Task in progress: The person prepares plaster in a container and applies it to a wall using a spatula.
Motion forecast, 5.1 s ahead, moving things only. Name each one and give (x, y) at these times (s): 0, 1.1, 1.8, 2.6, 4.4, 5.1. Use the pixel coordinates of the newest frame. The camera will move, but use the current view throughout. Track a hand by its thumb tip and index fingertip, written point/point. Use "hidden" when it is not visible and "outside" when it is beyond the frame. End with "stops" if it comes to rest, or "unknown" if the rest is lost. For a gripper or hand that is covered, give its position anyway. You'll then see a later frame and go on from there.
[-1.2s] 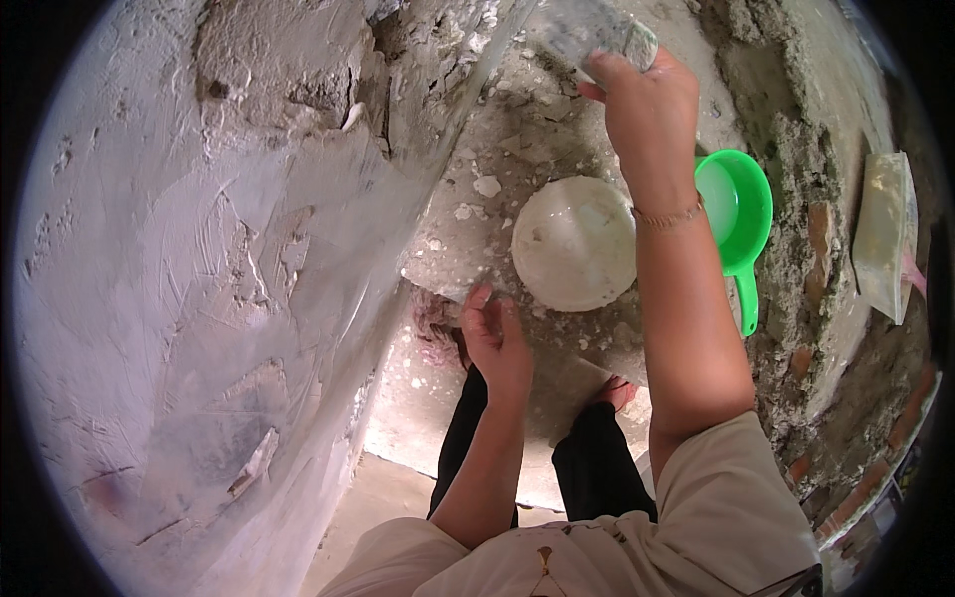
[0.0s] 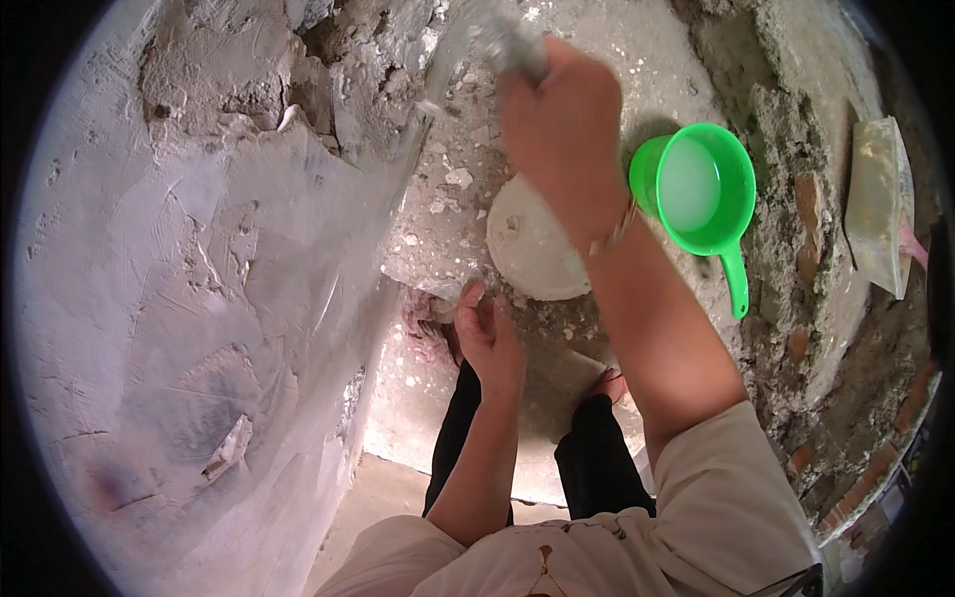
plaster-covered metal spatula: (492, 45) (323, 220) (422, 151) (484, 25) (319, 94) (373, 151)
right hand: (492, 71)/(478, 47) (349, 247)/(356, 151) (407, 190)/(430, 94) (466, 48)/(461, 45) (332, 138)/(337, 49) (378, 163)/(365, 115)

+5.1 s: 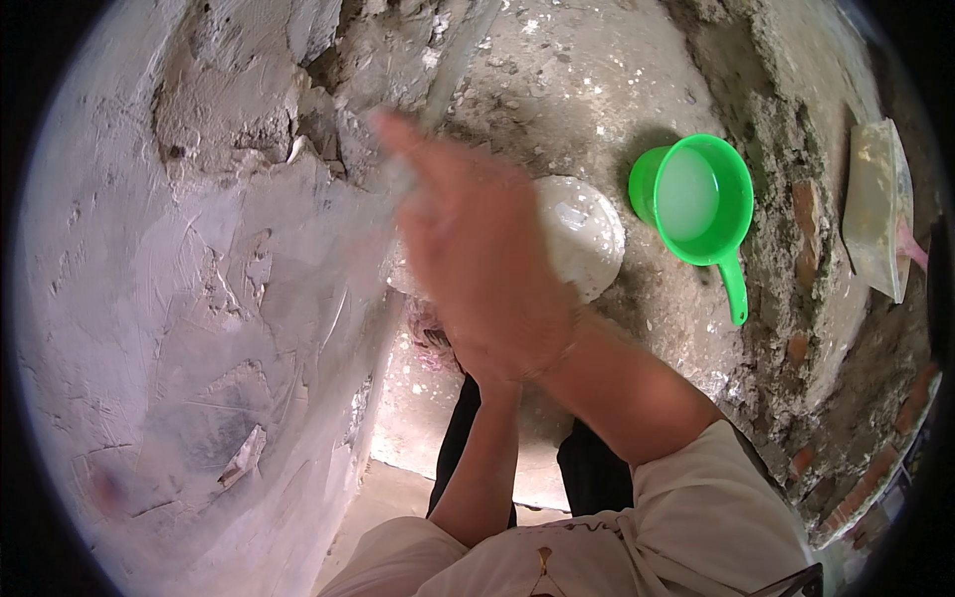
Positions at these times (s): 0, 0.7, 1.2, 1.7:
plaster-covered metal spatula: (391, 167) (470, 12) (402, 41) (542, 13)
right hand: (396, 179)/(383, 131) (487, 58)/(467, 12) (420, 67)/outside (551, 27)/outside

